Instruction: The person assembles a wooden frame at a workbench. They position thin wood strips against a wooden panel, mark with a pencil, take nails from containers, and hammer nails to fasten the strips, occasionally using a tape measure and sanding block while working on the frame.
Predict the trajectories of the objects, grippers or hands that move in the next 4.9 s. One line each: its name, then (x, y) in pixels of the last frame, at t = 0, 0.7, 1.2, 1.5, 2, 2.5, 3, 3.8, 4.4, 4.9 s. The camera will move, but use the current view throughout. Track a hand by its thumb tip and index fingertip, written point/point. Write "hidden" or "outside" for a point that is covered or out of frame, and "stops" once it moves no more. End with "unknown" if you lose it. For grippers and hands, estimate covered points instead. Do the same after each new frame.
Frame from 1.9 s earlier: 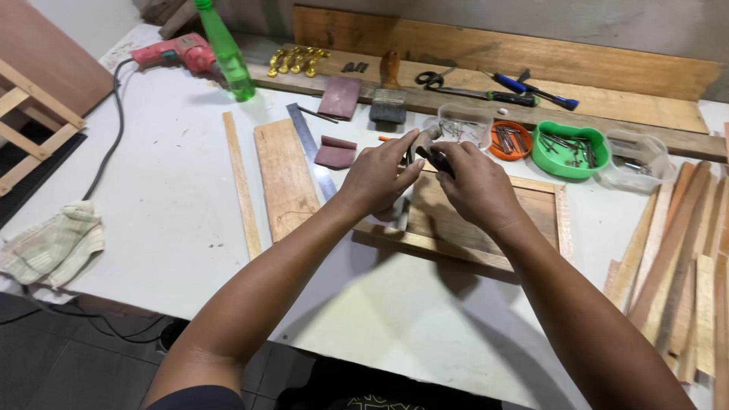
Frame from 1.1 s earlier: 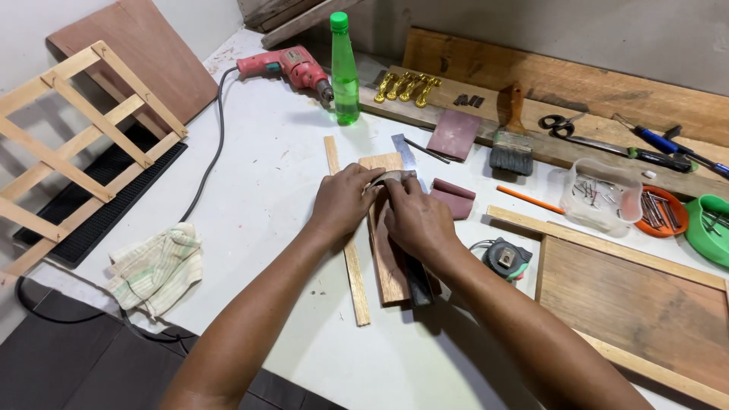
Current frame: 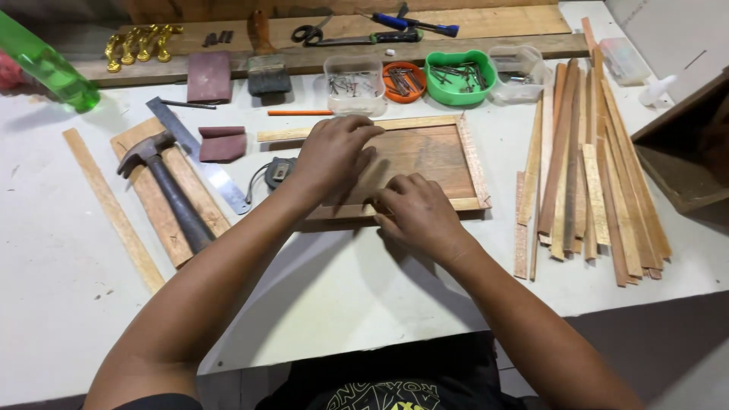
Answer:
three-sided wooden frame: (382, 169) (414, 164) (432, 161) (431, 164) (433, 159) stops
bunch of long wood strips: (595, 171) (595, 171) (595, 171) (595, 171) (595, 171) (566, 165) (558, 164) (565, 159) (565, 155) (574, 162)
left hand: (373, 153)/(379, 130) (398, 130)/(408, 122) (416, 129)/(423, 123) (417, 131)/(424, 126) (460, 145)/(472, 123) (555, 183)/(569, 157) (532, 161)/(541, 134) (552, 181)/(554, 160) (553, 167)/(554, 156) (570, 171)/(572, 154)
right hand: (376, 216)/(378, 200) (418, 213)/(414, 199) (431, 211)/(427, 199) (432, 214)/(428, 203) (458, 194)/(457, 173) (560, 203)/(577, 163) (580, 177)/(592, 155) (567, 189)/(583, 170) (564, 181)/(575, 181) (583, 197)/(601, 162)

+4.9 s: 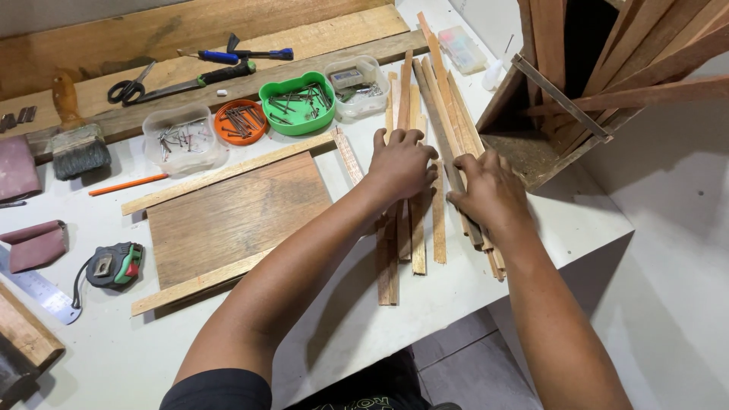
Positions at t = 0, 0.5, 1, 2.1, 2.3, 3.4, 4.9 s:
claw hammer: (9, 367) (9, 367) (9, 367) (9, 367) (9, 367) (9, 367) outside
bunch of long wood strips: (458, 154) (457, 151) (458, 148) (449, 138) (449, 138) (449, 138) hidden
short pale wood strip: hidden hidden hidden (424, 148) (393, 146) outside outside
left hand: (433, 176)/(434, 157) (441, 184)/(448, 163) (440, 186)/(444, 153) (428, 144)/(424, 119) (400, 139)/(396, 115) (67, 230)/(61, 201) outside
right hand: (449, 199)/(459, 161) (451, 196)/(460, 176) (462, 187)/(474, 184) (432, 152)/(436, 144) (403, 149)/(410, 136) (68, 248)/(70, 218) outside

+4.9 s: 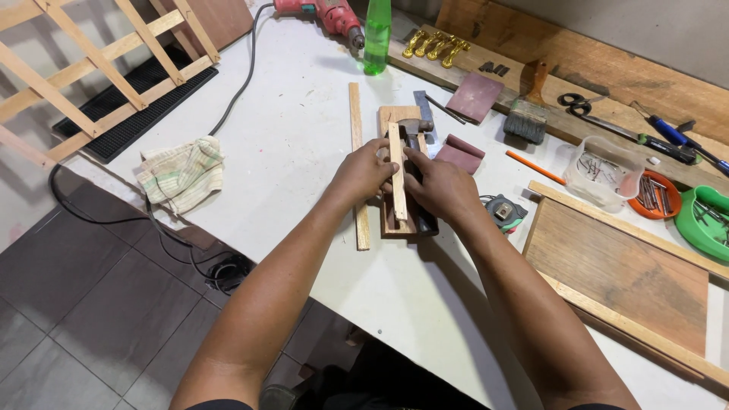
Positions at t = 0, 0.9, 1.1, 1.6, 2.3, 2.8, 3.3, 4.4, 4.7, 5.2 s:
claw hammer: (417, 171) (358, 166) (331, 175) (323, 187) (309, 179) stops
short pale wood strip: (398, 171) (403, 181) (403, 181) (403, 181) (416, 180) (407, 179) (401, 178) stops
left hand: (396, 167)/(389, 144) (342, 152)/(345, 138) (315, 163)/(315, 141) (344, 156)/(345, 132) (404, 180)/(394, 156) (402, 180)/(395, 157) (394, 175)/(389, 153) (400, 178)/(394, 154) (398, 177)/(395, 150) (400, 173)/(401, 147)
right hand: (406, 176)/(407, 150) (341, 168)/(343, 142) (318, 177)/(316, 156) (355, 186)/(351, 150) (412, 191)/(414, 166) (410, 178)/(409, 166) (402, 175)/(402, 162) (397, 193)/(397, 162) (400, 198)/(395, 169) (403, 191)/(402, 162)

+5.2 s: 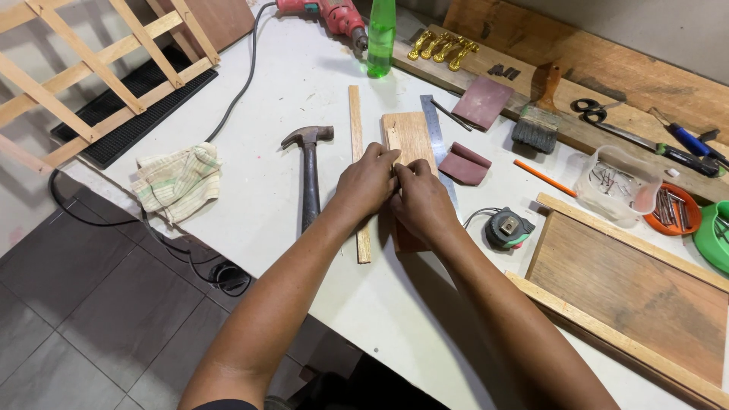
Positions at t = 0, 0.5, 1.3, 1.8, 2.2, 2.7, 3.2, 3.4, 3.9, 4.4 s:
folded maroon sandpaper: (465, 164) (467, 165) (428, 173) (405, 205) (401, 161) (401, 146) (402, 191) (401, 167) (401, 134) (404, 194)
left hand: (395, 177)/(397, 151) (453, 180)/(461, 139) (413, 180)/(409, 167) (388, 205)/(392, 187) (381, 183)/(383, 150) (386, 167)/(385, 138) (385, 214)/(387, 178) (380, 195)/(387, 157) (380, 159)/(385, 124) (383, 216)/(389, 180)
right hand: (397, 196)/(396, 166) (459, 185)/(467, 147) (431, 187)/(430, 159) (420, 204)/(404, 183) (412, 168)/(396, 151) (412, 158)/(395, 138) (423, 203)/(402, 177) (416, 179)/(396, 157) (411, 143)/(396, 128) (425, 204)/(402, 180)

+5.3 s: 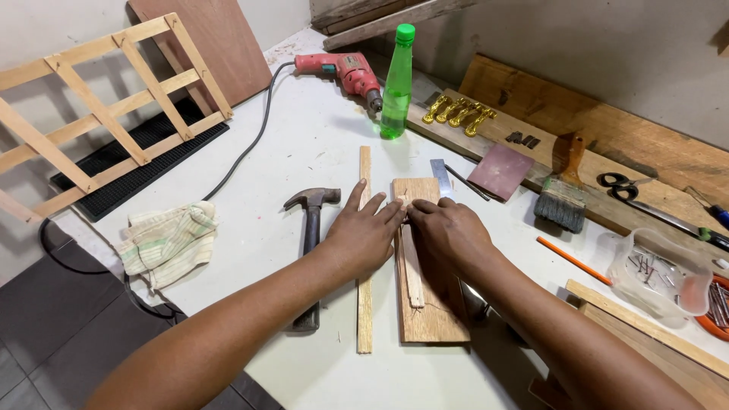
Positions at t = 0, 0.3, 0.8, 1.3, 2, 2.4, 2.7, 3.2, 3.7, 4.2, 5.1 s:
folded maroon sandpaper: (416, 219) (418, 227) (418, 296) (416, 251) (418, 248) (420, 289) (421, 263) (417, 216) (421, 271) (422, 268) (418, 247)
left hand: (388, 244)/(400, 208) (389, 249)/(402, 212) (379, 323)/(400, 279) (381, 276)/(401, 240) (379, 271)/(402, 234) (382, 315)/(405, 274) (381, 288)/(405, 251) (376, 235)/(402, 204) (379, 296)/(404, 257) (377, 284)/(406, 254) (375, 266)/(402, 234)
right hand: (426, 227)/(410, 208) (427, 235)/(413, 214) (433, 314)/(418, 282) (431, 271)/(414, 241) (430, 262)/(414, 236) (436, 308)/(420, 275) (432, 279)/(419, 253) (424, 222)/(412, 207) (434, 287)/(417, 259) (427, 288)/(424, 263) (431, 264)/(414, 238)

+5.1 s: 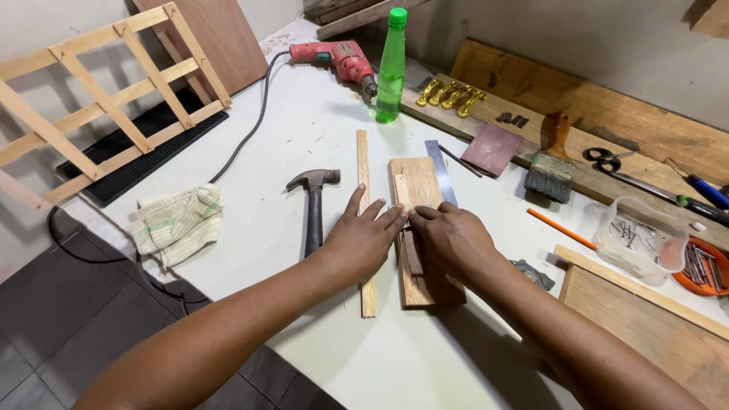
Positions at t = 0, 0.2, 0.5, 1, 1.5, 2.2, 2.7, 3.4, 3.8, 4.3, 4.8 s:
folded maroon sandpaper: (417, 224) (418, 253) (418, 255) (412, 189) (416, 235) (416, 226) (410, 184) (438, 250) (464, 239) (469, 217) (469, 217)
left hand: (377, 244)/(401, 212) (380, 272)/(403, 239) (380, 270)/(403, 240) (373, 202)/(397, 178) (379, 250)/(401, 220) (378, 241)/(400, 215) (372, 197)/(393, 173) (405, 251)/(423, 224) (407, 244)/(410, 222) (401, 243)/(403, 221) (402, 235)/(406, 202)
right hand: (430, 240)/(413, 216) (435, 271)/(414, 240) (436, 274)/(415, 239) (420, 193)/(405, 179) (429, 247)/(413, 223) (435, 243)/(413, 216) (420, 192)/(403, 176) (449, 260)/(445, 246) (450, 258)/(443, 227) (409, 256)/(407, 234) (406, 244)/(410, 221)

